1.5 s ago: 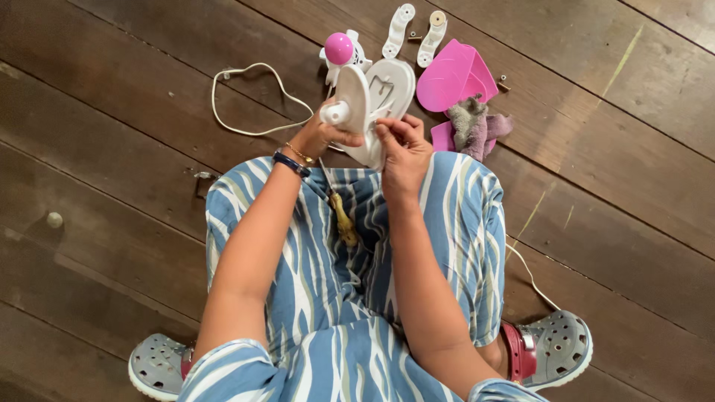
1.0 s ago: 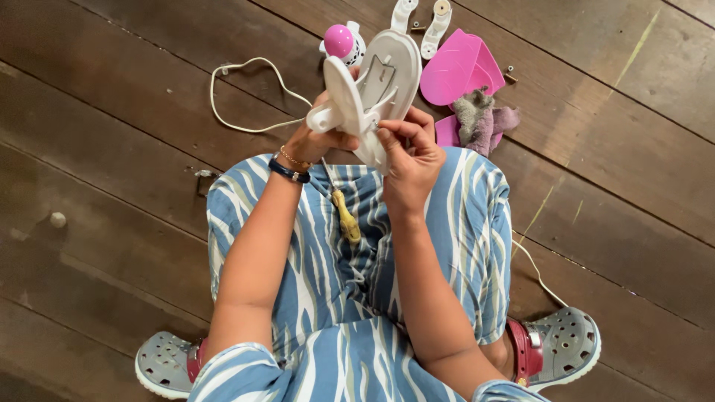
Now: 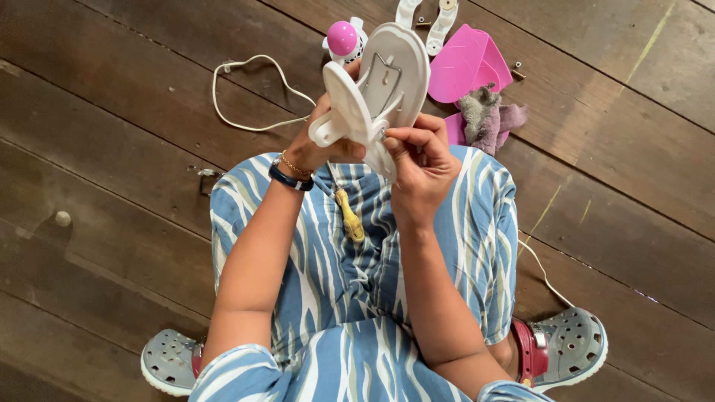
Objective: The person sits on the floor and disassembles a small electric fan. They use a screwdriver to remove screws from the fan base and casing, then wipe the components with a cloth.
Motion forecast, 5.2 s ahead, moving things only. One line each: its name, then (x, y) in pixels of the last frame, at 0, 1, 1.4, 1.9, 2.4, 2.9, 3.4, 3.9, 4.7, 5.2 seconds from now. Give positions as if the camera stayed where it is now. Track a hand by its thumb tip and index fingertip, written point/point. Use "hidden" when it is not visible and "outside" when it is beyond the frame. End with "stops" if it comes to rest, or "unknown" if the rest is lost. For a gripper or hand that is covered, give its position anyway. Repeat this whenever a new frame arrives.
white plastic fan clip base: (374, 98) (373, 109) (363, 116) (360, 117) (355, 122) (358, 113) (348, 115) (346, 124) (356, 127) (364, 122)
left hand: (363, 160)/(364, 61) (366, 170)/(360, 72) (355, 149)/(345, 85) (346, 151)/(342, 103) (341, 172)/(345, 94) (358, 163)/(341, 97) (341, 162)/(326, 87) (329, 171)/(347, 95) (351, 179)/(347, 100) (361, 170)/(342, 97)
right hand: (386, 138)/(393, 131) (384, 148)/(391, 137) (375, 150)/(382, 140) (374, 133)/(376, 123) (364, 148)/(367, 135) (372, 144)/(377, 141) (389, 128)/(389, 124) (366, 145)/(369, 136) (355, 133)/(362, 131) (362, 127)/(371, 130)

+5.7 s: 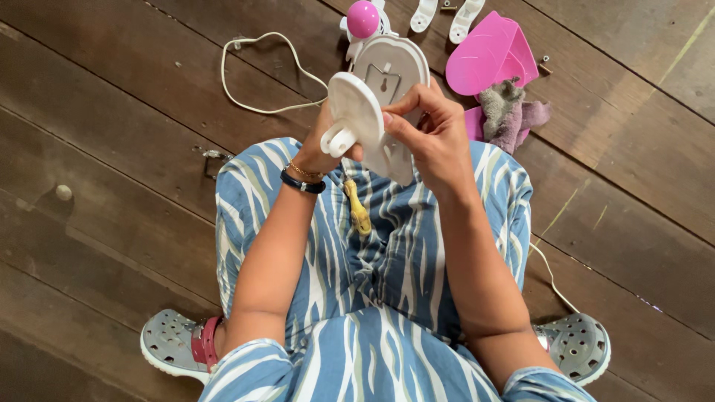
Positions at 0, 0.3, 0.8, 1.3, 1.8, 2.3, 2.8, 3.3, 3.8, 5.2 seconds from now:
white plastic fan clip base: (380, 108) (384, 109) (375, 109) (371, 114) (375, 106) (381, 107) (374, 96) (369, 87) (321, 76) (329, 90)
yellow-handled screwdriver: (353, 197) (353, 197) (353, 197) (353, 197) (353, 197) (353, 197) (353, 197) (353, 197) (356, 182) (386, 156)
small metal screw: hidden hidden hidden (380, 148) (385, 141) (388, 141) (392, 129) (387, 116) hidden (350, 109)
left hand: (367, 132)/(360, 91) (376, 154)/(361, 96) (360, 162)/(372, 80) (348, 174)/(376, 83) (359, 171)/(374, 69) (373, 174)/(366, 71) (379, 164)/(359, 67) (372, 139)/(340, 74) (299, 103)/(301, 76) (307, 114)/(313, 64)
right hand: (381, 119)/(389, 121) (388, 118)/(398, 119) (398, 121)/(401, 116) (383, 159)/(386, 143) (389, 146)/(394, 130) (394, 149)/(396, 135) (393, 136)/(399, 122) (407, 110)/(405, 94) (361, 180)/(365, 165) (414, 157)/(409, 137)

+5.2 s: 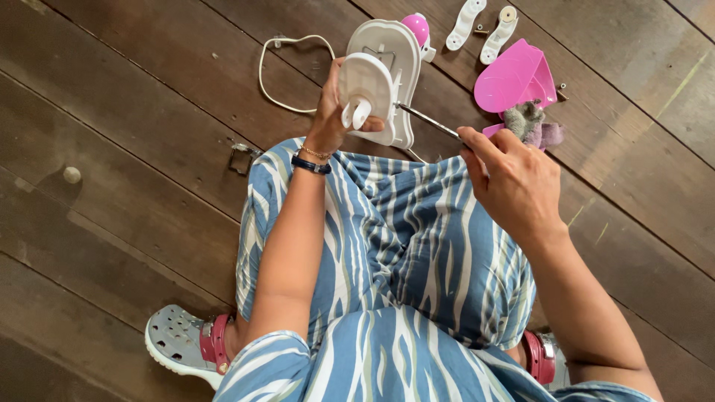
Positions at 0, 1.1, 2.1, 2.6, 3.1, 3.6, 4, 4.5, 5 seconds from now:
white plastic fan clip base: (379, 85) (382, 86) (392, 96) (393, 100) (399, 105) (396, 106) (398, 107) (401, 106) (396, 101)
yellow-handled screwdriver: (467, 140) (471, 140) (483, 156) (486, 153) (484, 169) (477, 169) (479, 170) (486, 178) (479, 156)
small metal screw: (397, 105) (401, 106) (411, 118) (411, 123) (416, 128) (412, 124) (413, 128) (416, 127) (412, 120)
left hand: (362, 103)/(360, 60) (365, 106)/(364, 65) (377, 109)/(375, 73) (395, 142)/(377, 78) (402, 144)/(387, 79) (384, 116)/(384, 85) (398, 136)/(388, 83) (392, 127)/(390, 83) (390, 124)/(383, 82)
right hand: (464, 152)/(462, 133) (468, 148)/(468, 132) (471, 160)/(478, 147) (500, 172)/(472, 143) (491, 171)/(472, 157) (472, 185)/(473, 157) (473, 179)/(467, 155) (488, 167)/(462, 173) (479, 169)/(472, 146)

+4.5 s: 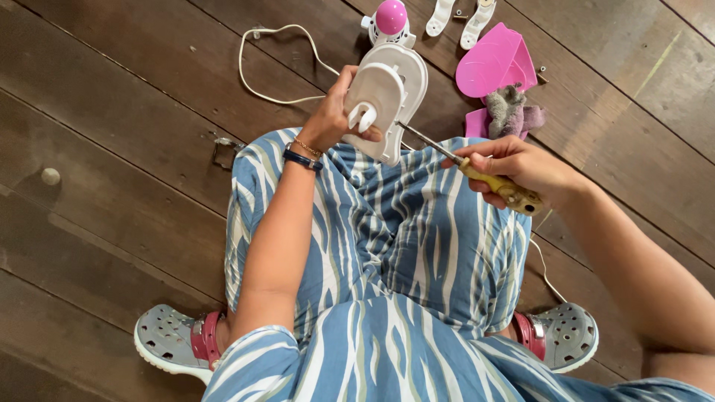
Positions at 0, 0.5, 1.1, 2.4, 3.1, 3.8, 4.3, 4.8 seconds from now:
white plastic fan clip base: (384, 103) (378, 98) (385, 104) (403, 116) (402, 114) (391, 103) (380, 98) (380, 97)
yellow-handled screwdriver: (469, 168) (462, 145) (462, 156) (449, 94) (447, 90) (458, 94) (441, 177) (441, 176)
left hand: (376, 123)/(372, 81) (374, 120)/(365, 80) (386, 137)/(373, 80) (404, 143)/(401, 81) (418, 133)/(393, 58) (400, 127)/(376, 62) (387, 131)/(358, 52) (390, 133)/(361, 50)
right hand: (470, 158)/(446, 166) (462, 161)/(454, 139) (465, 156)/(452, 145) (413, 105)/(434, 72) (409, 102)/(431, 67) (449, 97)/(446, 68) (443, 198)/(431, 156) (448, 196)/(432, 156)

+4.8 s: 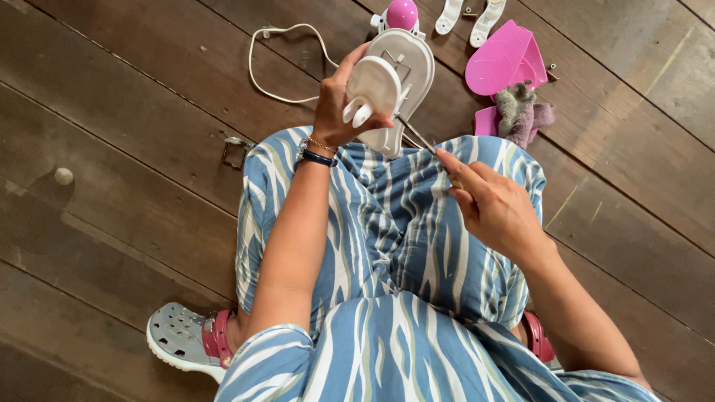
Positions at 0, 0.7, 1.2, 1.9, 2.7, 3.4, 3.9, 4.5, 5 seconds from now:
white plastic fan clip base: (389, 92) (394, 98) (387, 94) (392, 104) (397, 103) (391, 97) (407, 96) (421, 132) (411, 84)
yellow-handled screwdriver: (450, 172) (458, 172) (468, 178) (485, 138) (492, 166) (478, 147) (470, 122) (492, 81) (487, 70)
left hand: (398, 128)/(369, 44) (404, 131)/(375, 46) (394, 118)/(371, 51) (402, 116)/(386, 102) (407, 118)/(389, 101) (402, 111)/(388, 89) (401, 121)/(395, 71) (405, 142)/(398, 91) (365, 83)/(388, 82)
right hand: (457, 193)/(442, 152) (458, 199)/(437, 159) (469, 176)/(441, 155) (479, 158)/(454, 125) (469, 160)/(444, 153) (453, 145)/(448, 139) (427, 128)/(434, 105) (450, 121)/(442, 98) (474, 53)/(450, 64)

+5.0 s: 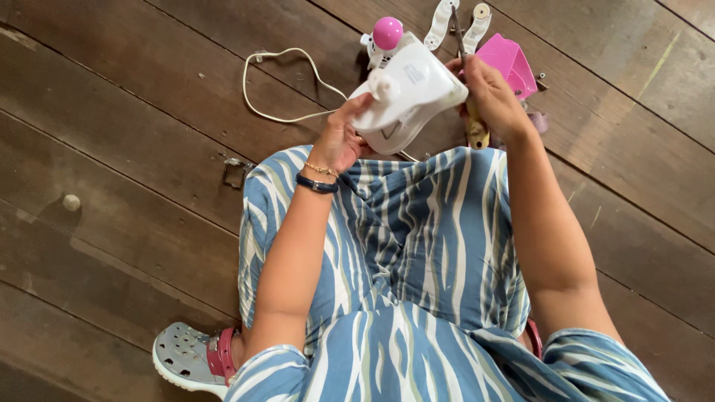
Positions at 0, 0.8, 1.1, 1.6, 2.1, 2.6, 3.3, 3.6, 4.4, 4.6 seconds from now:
white plastic fan clip base: (404, 96) (374, 83) (384, 83) (391, 82) (405, 94) (412, 108) (411, 114) (406, 113) stops
yellow-handled screwdriver: (469, 85) (497, 98) stops
left hand: (358, 98)/(381, 95) (345, 100)/(365, 93) (351, 105)/(373, 88) (356, 108)/(379, 90) (366, 121)/(392, 98) (408, 114)/(412, 92) (405, 124)/(412, 101) (394, 126)/(407, 104) (390, 130)/(401, 107) (393, 131)/(404, 104)
right hand: (465, 63)/(443, 74) (452, 82)/(450, 75) (485, 22)/(484, 17) (481, 19)/(488, 18) (454, 63)/(421, 68) (442, 74)/(426, 62) (441, 80)/(424, 65) (444, 79)/(421, 62) (448, 103)/(452, 101) (441, 110)/(447, 108)

